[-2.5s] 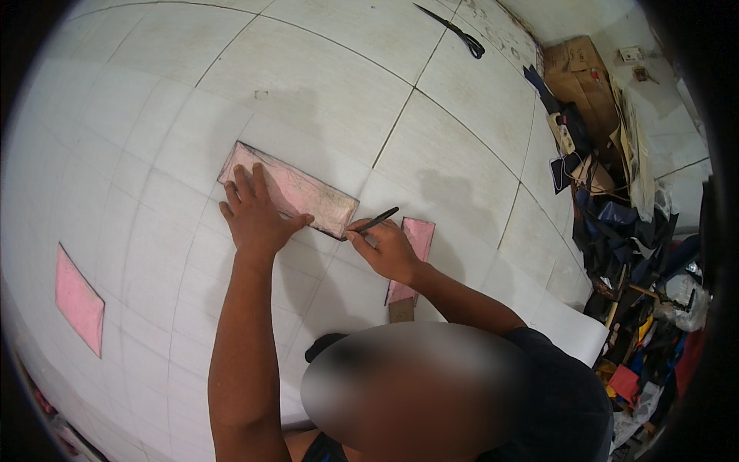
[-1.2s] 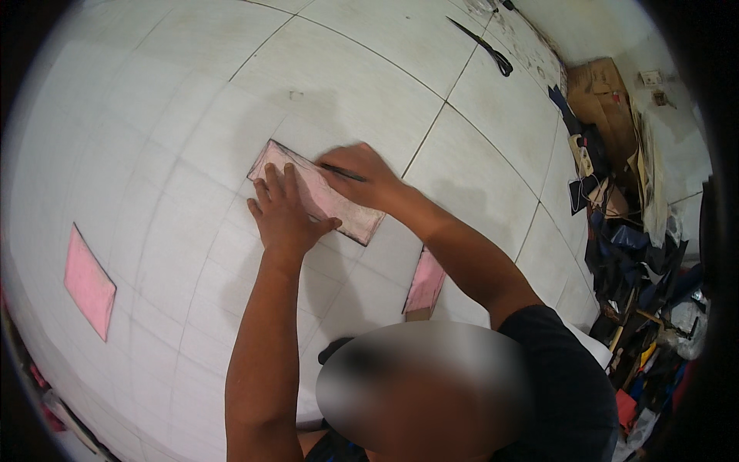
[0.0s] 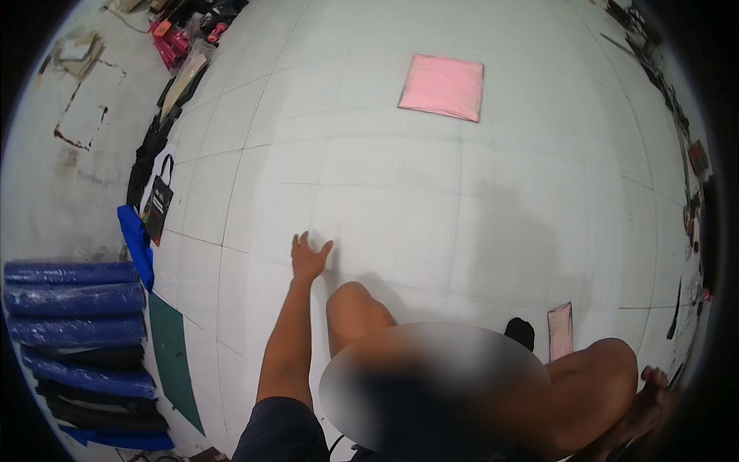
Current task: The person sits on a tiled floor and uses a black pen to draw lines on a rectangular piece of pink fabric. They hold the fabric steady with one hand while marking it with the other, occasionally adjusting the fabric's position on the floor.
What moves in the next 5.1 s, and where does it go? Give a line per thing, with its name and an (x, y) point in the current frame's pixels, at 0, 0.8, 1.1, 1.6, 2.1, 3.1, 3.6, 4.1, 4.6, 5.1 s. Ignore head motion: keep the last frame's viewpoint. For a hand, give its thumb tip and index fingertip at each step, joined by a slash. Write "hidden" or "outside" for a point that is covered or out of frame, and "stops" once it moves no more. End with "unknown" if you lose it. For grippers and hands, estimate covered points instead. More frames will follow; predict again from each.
black pen: hidden hidden (644, 387) (638, 418) (627, 425) (624, 416) (628, 426) (627, 430) (629, 434) (636, 425)
left hand: (332, 246)/(305, 235) (313, 245)/(292, 231) (325, 249)/(305, 230) (349, 250)/(336, 228) (384, 250)/(379, 228) (445, 276)/(445, 253) (488, 285)/(493, 261) (521, 298)/(528, 273) (543, 305)/(550, 278) (557, 304)/(565, 286)
right hand: (649, 405)/(660, 379) (617, 392)/(631, 373) (597, 402)/(607, 397) (566, 423)/(585, 405) (565, 442)/(587, 422) (581, 444)/(581, 449) (592, 450)/(602, 436) (607, 455)/(609, 443) (603, 457)/(616, 446) (631, 438)/(622, 441)

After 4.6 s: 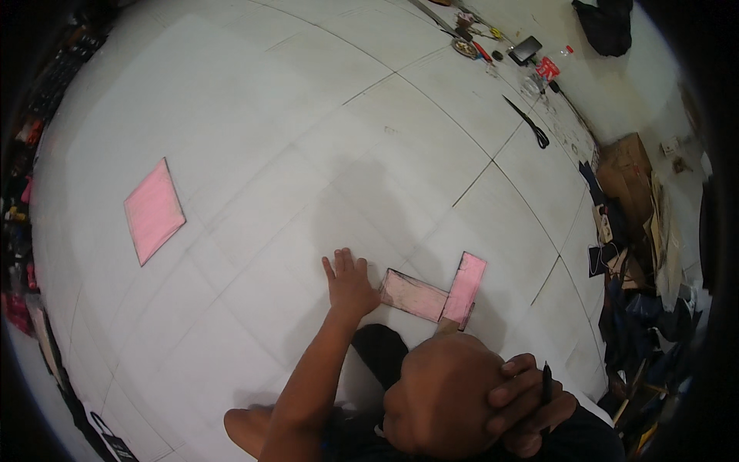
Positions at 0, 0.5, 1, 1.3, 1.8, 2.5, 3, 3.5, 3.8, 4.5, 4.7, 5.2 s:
long faded pink rectangular template: (418, 298) (418, 298) (418, 298) (418, 298) (429, 246) (410, 186) stops
black pen: (546, 393) (553, 370) (544, 346) (442, 285) (466, 302) (444, 266) (445, 265) (476, 247) (475, 236) (467, 229) (465, 229) (488, 217)
left hand: (372, 290)/(357, 264) (385, 274)/(380, 251) (407, 256)/(404, 225) (394, 255)/(393, 233) (425, 258)/(414, 227) (410, 195)/(391, 168) (412, 197)/(391, 167) (410, 199)/(387, 164) (418, 203)/(389, 164) stops
right hand: (517, 446)/(525, 430) (547, 407)/(541, 403) (541, 393)/(532, 375) (426, 299)/(438, 284) (452, 297)/(467, 289) (427, 266)/(439, 255) (428, 265)/(440, 253) (463, 239)/(466, 228) (459, 229)/(458, 225) (450, 229)/(449, 232) (449, 229)/(449, 231) (470, 211)/(469, 212)

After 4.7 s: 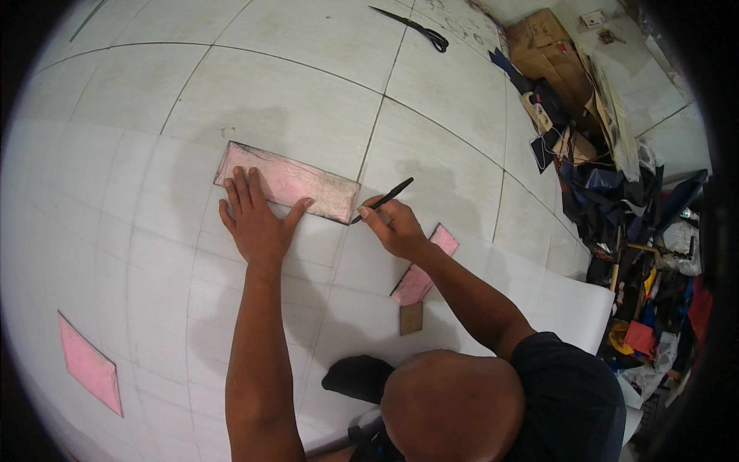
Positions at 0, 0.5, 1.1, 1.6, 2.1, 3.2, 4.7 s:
long faded pink rectangular template: (286, 182) (288, 182) (264, 305) (252, 376) (264, 288) outside outside
black pen: (382, 201) (405, 171) (367, 273) (296, 343) (287, 248) outside outside
left hand: (307, 201)/(249, 171) (306, 201)/(249, 170) (282, 317)/(237, 296) outside outside outside outside
right hand: (362, 213)/(363, 211) (379, 175)/(377, 174) (350, 270)/(346, 258) (296, 359)/(283, 336) (283, 263)/(283, 250) outside outside

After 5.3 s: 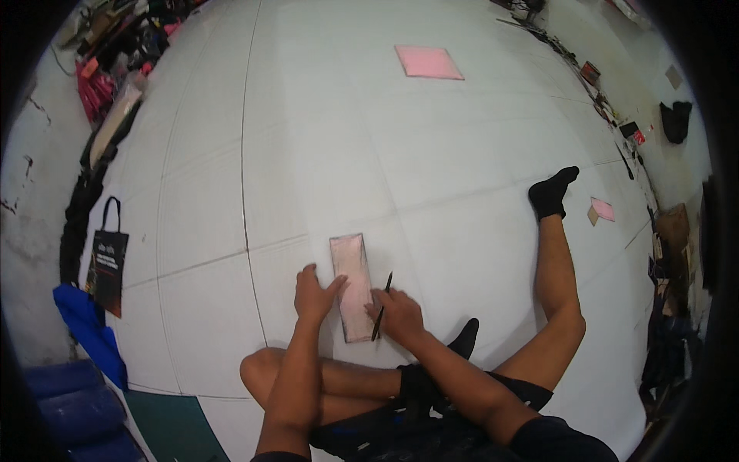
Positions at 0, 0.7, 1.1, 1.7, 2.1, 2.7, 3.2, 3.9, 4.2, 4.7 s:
long faded pink rectangular template: (352, 288) (338, 285) stops
black pen: (381, 306) (361, 303) (360, 301) (361, 298) (361, 301) (375, 258) (357, 225) (381, 350) (382, 332) (356, 339)
left hand: (341, 279)/(312, 268) (329, 276)/(315, 267) (328, 275)/(314, 267) (322, 272)/(312, 262) (321, 276)/(320, 252) (340, 313)/(334, 251) stops
right hand: (369, 309)/(374, 292) (349, 305)/(348, 290) (349, 304)/(348, 288) (347, 302)/(348, 286) (348, 303)/(349, 289) (360, 255)/(361, 240) (346, 229)/(346, 223) (375, 348)/(372, 341) (364, 338)/(362, 331) (344, 344)/(340, 337)

